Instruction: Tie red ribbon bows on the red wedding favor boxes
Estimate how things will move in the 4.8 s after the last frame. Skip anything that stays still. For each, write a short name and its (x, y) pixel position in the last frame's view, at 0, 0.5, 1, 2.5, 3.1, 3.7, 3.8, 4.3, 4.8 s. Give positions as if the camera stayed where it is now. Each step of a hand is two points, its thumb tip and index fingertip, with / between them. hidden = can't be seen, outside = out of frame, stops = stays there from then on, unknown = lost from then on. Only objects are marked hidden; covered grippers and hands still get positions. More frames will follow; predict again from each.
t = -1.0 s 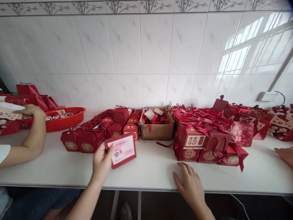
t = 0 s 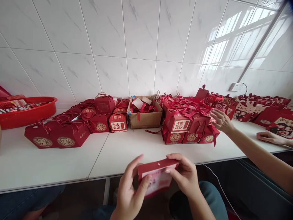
red favor box with pink panel: (157, 178) (150, 197) (131, 192) (159, 183) (164, 192) (170, 198) (174, 190) (179, 182) (167, 209)
dark red ribbon strap: (153, 132) (153, 132) (147, 131) (175, 187) (169, 195) (173, 200) (173, 192) (175, 184) (152, 190)
left hand: (146, 174)/(141, 158) (142, 178)/(145, 183) (126, 176)/(129, 179) (147, 175)/(148, 173) (154, 183)/(157, 179) (157, 187)/(157, 181) (154, 182)/(148, 173) (175, 192)/(171, 199) (138, 185)/(137, 184)
right hand: (165, 169)/(167, 160) (164, 160)/(164, 165) (147, 133)/(145, 133) (176, 177)/(174, 182) (168, 183)/(164, 184) (171, 184)/(177, 178) (175, 177)/(182, 177) (185, 172)/(191, 173) (166, 196)/(173, 191)

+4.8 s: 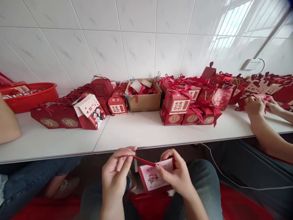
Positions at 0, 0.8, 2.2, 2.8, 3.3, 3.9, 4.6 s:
red favor box with pink panel: (156, 175) (157, 172) (152, 174) (154, 165) (155, 164) (154, 163) (269, 137)
dark red ribbon strap: (144, 161) (146, 172) (153, 176) (157, 178) (159, 181) (156, 168) outside
left hand: (130, 157)/(130, 156) (150, 167)/(152, 166) (154, 172)/(159, 169) (152, 177)/(153, 170) (155, 180)/(155, 170) (149, 169)/(148, 163) (162, 161)/(156, 140)
right hand: (158, 166)/(165, 162) (155, 176)/(162, 171) (157, 176)/(162, 173) (162, 175)/(167, 177) (166, 178)/(170, 185) (160, 172)/(166, 175) (273, 140)/outside

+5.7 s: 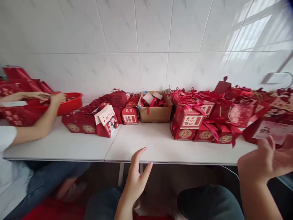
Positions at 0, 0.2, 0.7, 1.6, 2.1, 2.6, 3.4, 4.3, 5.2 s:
favor box with cartoon bride and groom: (107, 120) (107, 120) (110, 125) (146, 184) (126, 176) (143, 132) (163, 128) stops
small gold fastener: hidden hidden hidden hidden hidden hidden (162, 172) (165, 171) (175, 166)
left hand: (149, 165)/(146, 151) (124, 147)/(116, 139) (106, 119)/(90, 113) (133, 165)/(134, 166) (110, 160)/(112, 160) (137, 124)/(136, 125) (158, 176)/(160, 174) (138, 155)/(132, 148) (150, 112)/(147, 113)
right hand: (239, 140)/(283, 137) (177, 147)/(176, 140) (167, 144)/(165, 143) (159, 139)/(154, 147) (141, 124)/(143, 122) (169, 138)/(167, 137) (163, 175)/(160, 173) (165, 174)/(165, 171) (176, 169)/(177, 167)

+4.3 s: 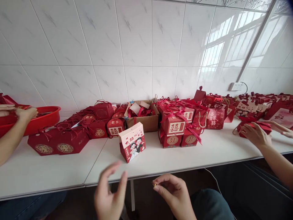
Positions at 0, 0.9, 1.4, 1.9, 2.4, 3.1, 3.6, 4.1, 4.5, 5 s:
dark red ribbon strap: hidden (131, 122) (138, 188) (123, 184) (127, 186) (146, 190) (167, 205) outside outside outside
small gold fastener: (154, 184) (165, 177) (151, 174) (156, 153) hidden hidden (163, 179) (165, 198) (167, 193) (169, 187)
left hand: (125, 172)/(118, 164) (137, 122)/(135, 124) (138, 190)/(137, 189) (122, 191)/(124, 187) (125, 191)/(128, 188) (139, 205)/(142, 209) (143, 203)/(149, 202) (158, 202)/(163, 198) (156, 207)/(162, 210) (154, 209)/(159, 218)
right hand: (154, 188)/(155, 185) (166, 180)/(166, 178) (154, 174)/(157, 176) (152, 149)/(155, 154) (157, 137)/(155, 135) (149, 177)/(145, 177) (164, 176)/(162, 176) (165, 194)/(165, 197) (165, 204)/(164, 206) (162, 216)/outside

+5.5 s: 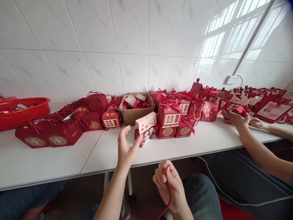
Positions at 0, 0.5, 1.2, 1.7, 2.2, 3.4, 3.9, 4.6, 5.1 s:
favor box with cartoon bride and groom: (146, 129) (147, 161) (142, 189) (146, 188) (157, 177) (146, 197) (148, 198) (146, 189) (148, 189)
dark red ribbon strap: (170, 196) (170, 161) (140, 193) (140, 195) (148, 170) (127, 205) (130, 205) (135, 210) outside
small gold fastener: (165, 169) hidden hidden (146, 183) (160, 165) hidden hidden (141, 191) (143, 201)
left hand: (142, 136)/(132, 127) (138, 150)/(124, 135) (130, 183)/(130, 183) (133, 188)/(136, 189) (138, 178)/(135, 171) (132, 198)/(138, 192) (136, 200)/(147, 195) (136, 207)/(143, 201) (139, 213)/(143, 211)
right hand: (167, 168)/(164, 170) (169, 164)/(168, 165) (141, 189)/(134, 189) (146, 185)/(155, 168) (159, 166)/(168, 164) (142, 210)/(148, 204) (141, 209)/(147, 203) (144, 202)/(151, 198) (148, 209)/(153, 210)

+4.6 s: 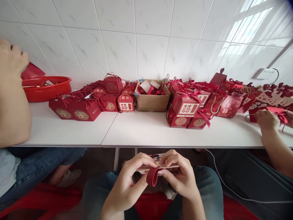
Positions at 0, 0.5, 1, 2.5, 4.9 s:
favor box with cartoon bride and groom: (158, 165) (159, 164) (159, 164) (223, 139) (227, 113)
red floral favor box with lettering: hidden (100, 105) (100, 105) (100, 105) (110, 114)
dark red ribbon strap: (152, 177) (154, 185) (157, 183) (245, 120) hidden
small gold fastener: (157, 164) (159, 171) (162, 172) hidden hidden
left hand: (154, 174)/(159, 171) (154, 180)/(160, 179) (155, 178)/(161, 173) (147, 152)/(141, 137) (104, 107)/(103, 107)
right hand: (159, 173)/(166, 171) (164, 178)/(170, 179) (167, 180)/(172, 181) (241, 127)/(253, 132) unknown

